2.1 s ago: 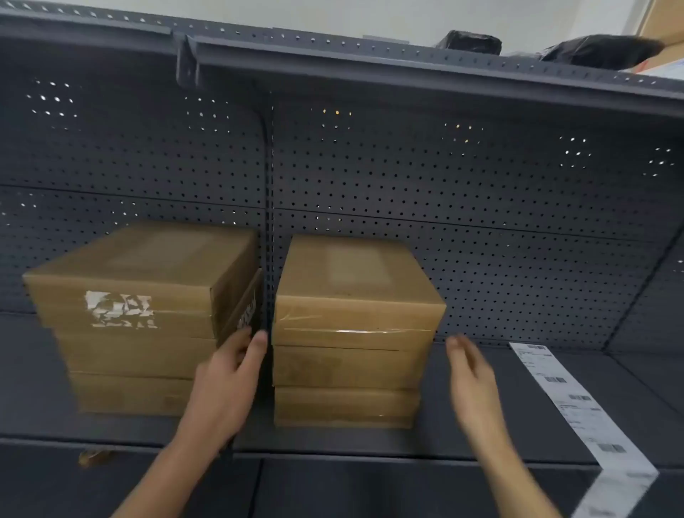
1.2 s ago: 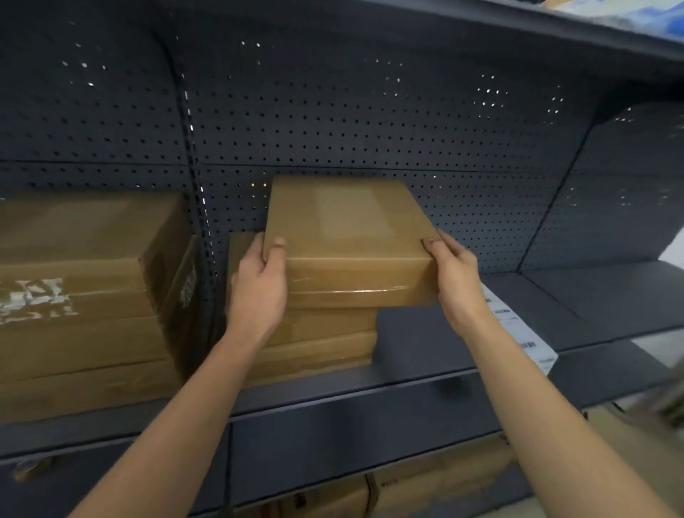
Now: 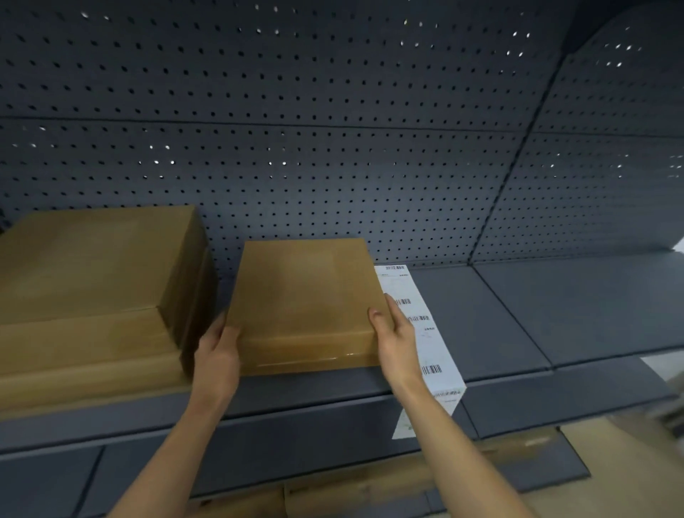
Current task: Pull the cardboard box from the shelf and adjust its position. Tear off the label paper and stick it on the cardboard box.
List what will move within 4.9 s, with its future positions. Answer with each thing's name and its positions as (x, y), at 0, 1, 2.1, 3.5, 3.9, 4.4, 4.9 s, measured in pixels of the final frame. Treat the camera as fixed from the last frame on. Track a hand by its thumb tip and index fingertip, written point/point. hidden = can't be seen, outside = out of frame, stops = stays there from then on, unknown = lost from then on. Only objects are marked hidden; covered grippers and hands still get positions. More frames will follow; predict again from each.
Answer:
strip of labels on backing paper: (424, 342) (424, 342) (428, 354) (421, 327) (423, 335) (422, 334) (413, 317)
white shipping label: (427, 417) (427, 417) (449, 422) (445, 390) (448, 400) (452, 400) (447, 372)
left hand: (235, 318)/(236, 302) (291, 348)/(303, 345) (426, 393)/(428, 388) (435, 377)/(451, 365) (442, 371)/(448, 367) (442, 355)/(447, 365) (425, 374)/(438, 383)
right hand: (373, 310)/(369, 292) (459, 359)/(447, 351) (476, 405)/(469, 406) (450, 372)/(447, 367) (456, 362)/(453, 356) (465, 362)/(458, 358) (491, 325)/(495, 326)

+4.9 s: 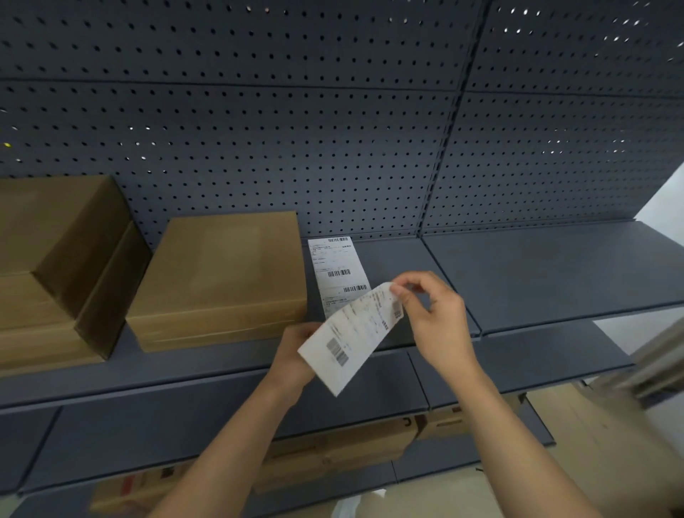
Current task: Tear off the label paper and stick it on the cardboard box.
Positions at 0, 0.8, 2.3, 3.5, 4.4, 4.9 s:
strip of labels on backing paper: (342, 286) (344, 301) (324, 329) stops
white shipping label: (353, 336) (397, 269) (262, 284) (197, 231) (211, 243) (215, 245)
left hand: (339, 341)/(346, 348) (328, 349)/(333, 358) (230, 267)/(233, 263) (174, 246)/(179, 241) (199, 276)/(197, 254) (201, 282)/(199, 254)
right hand: (396, 288)/(393, 288) (439, 216)/(434, 214) (277, 224)/(271, 226) (236, 245)/(235, 249) (240, 268)/(243, 260) (242, 276)/(250, 264)

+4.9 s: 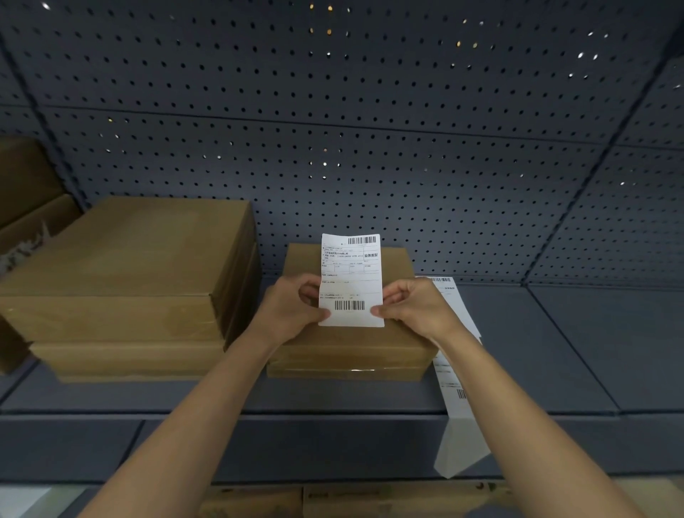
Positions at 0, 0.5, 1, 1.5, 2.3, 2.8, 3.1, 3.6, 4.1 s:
left hand: (331, 315)/(330, 287) (330, 314)/(337, 274) (329, 310)/(302, 273) (331, 279)/(307, 267) (308, 264)/(284, 245) (303, 288)/(297, 289) (303, 289)/(299, 288) (300, 286)/(294, 284) (297, 286)/(297, 285)
right hand: (371, 314)/(378, 303) (370, 314)/(377, 303) (368, 315)/(380, 281) (366, 278)/(383, 265) (384, 260)/(382, 259) (368, 348)/(349, 302) (351, 293)/(348, 261) (359, 374)/(338, 303) (335, 300)/(332, 259)

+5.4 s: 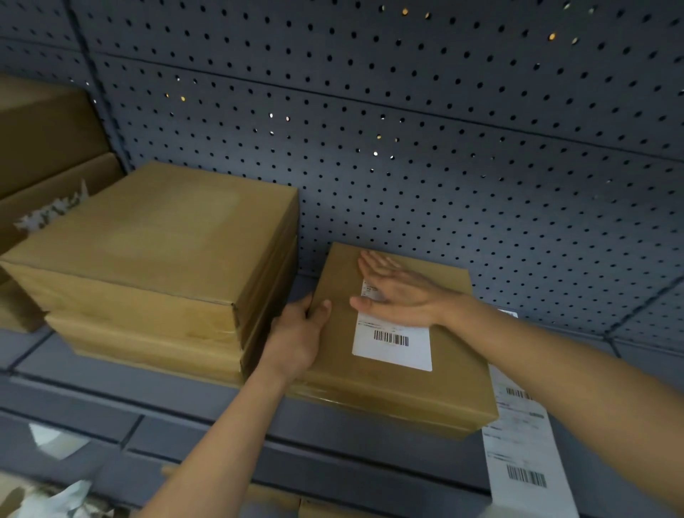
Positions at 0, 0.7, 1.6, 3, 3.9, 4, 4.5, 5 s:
brown cardboard box: (393, 340) (393, 340) (396, 341) outside outside outside outside outside
white shipping label: (392, 326) (392, 326) (403, 327) outside outside outside outside outside
left hand: (326, 295)/(334, 294) (328, 295)/(332, 296) (325, 340)/(321, 313) outside outside outside outside outside
right hand: (351, 300)/(361, 255) (328, 432)/(338, 331) (467, 366)/(487, 343) outside outside outside outside outside

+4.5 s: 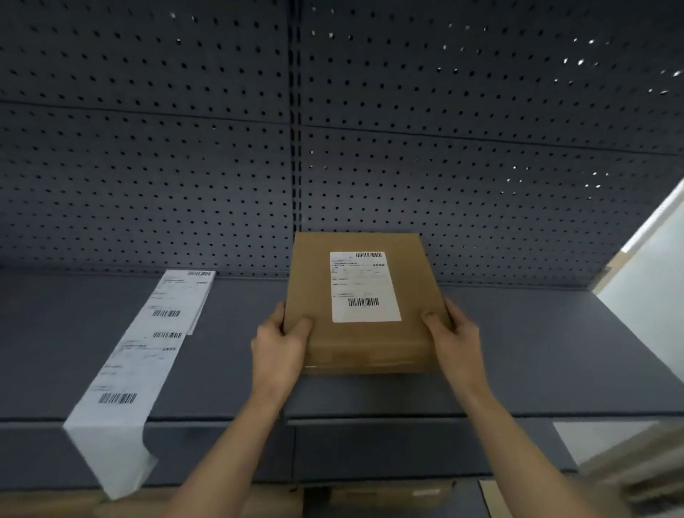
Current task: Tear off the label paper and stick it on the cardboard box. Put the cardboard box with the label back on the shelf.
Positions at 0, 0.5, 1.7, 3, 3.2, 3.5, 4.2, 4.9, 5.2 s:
brown cardboard box: (363, 300) (365, 311) (382, 310) stops
brown cardboard box: outside outside outside outside outside outside outside (33, 306) (23, 303)
white shipping label: (363, 286) (369, 297) (337, 300) stops
left hand: (308, 317)/(313, 306) (316, 324)/(322, 314) outside outside outside outside outside outside outside
right hand: (426, 308)/(424, 294) (429, 322)/(426, 306) outside/(0, 335) outside outside outside outside (28, 317)/(61, 298) (38, 312)/(63, 298)

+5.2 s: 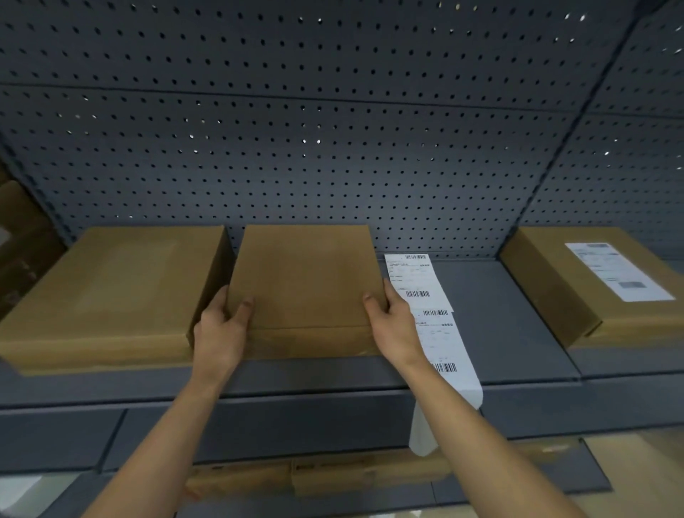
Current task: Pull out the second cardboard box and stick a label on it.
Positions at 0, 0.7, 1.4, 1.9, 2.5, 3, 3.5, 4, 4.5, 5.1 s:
strip of labels on backing paper: (438, 342) (438, 342) (436, 346) (446, 354) (450, 345) (469, 370) (452, 360) (452, 353) (448, 368) (489, 381)
white shipping label: (441, 347) (441, 347) (441, 347) (442, 341) (445, 336) (461, 337) (487, 309) (511, 291) (508, 256) (407, 296)
left hand: (249, 295)/(228, 282) (321, 307)/(329, 288) (435, 412)/(436, 410) (436, 404)/(440, 401) (445, 386)/(456, 376) (446, 382)/(453, 388) (416, 376)/(422, 387) (401, 376)/(404, 386) (412, 380)/(415, 386) (409, 279)/(422, 294)
right hand: (367, 294)/(367, 282) (419, 305)/(413, 293) (452, 384)/(442, 375) (449, 388)/(440, 376) (459, 372)/(448, 367) (488, 327)/(483, 329) (529, 287)/(524, 293) (570, 270)/(566, 278) (584, 252)/(573, 253) (469, 304)/(462, 303)

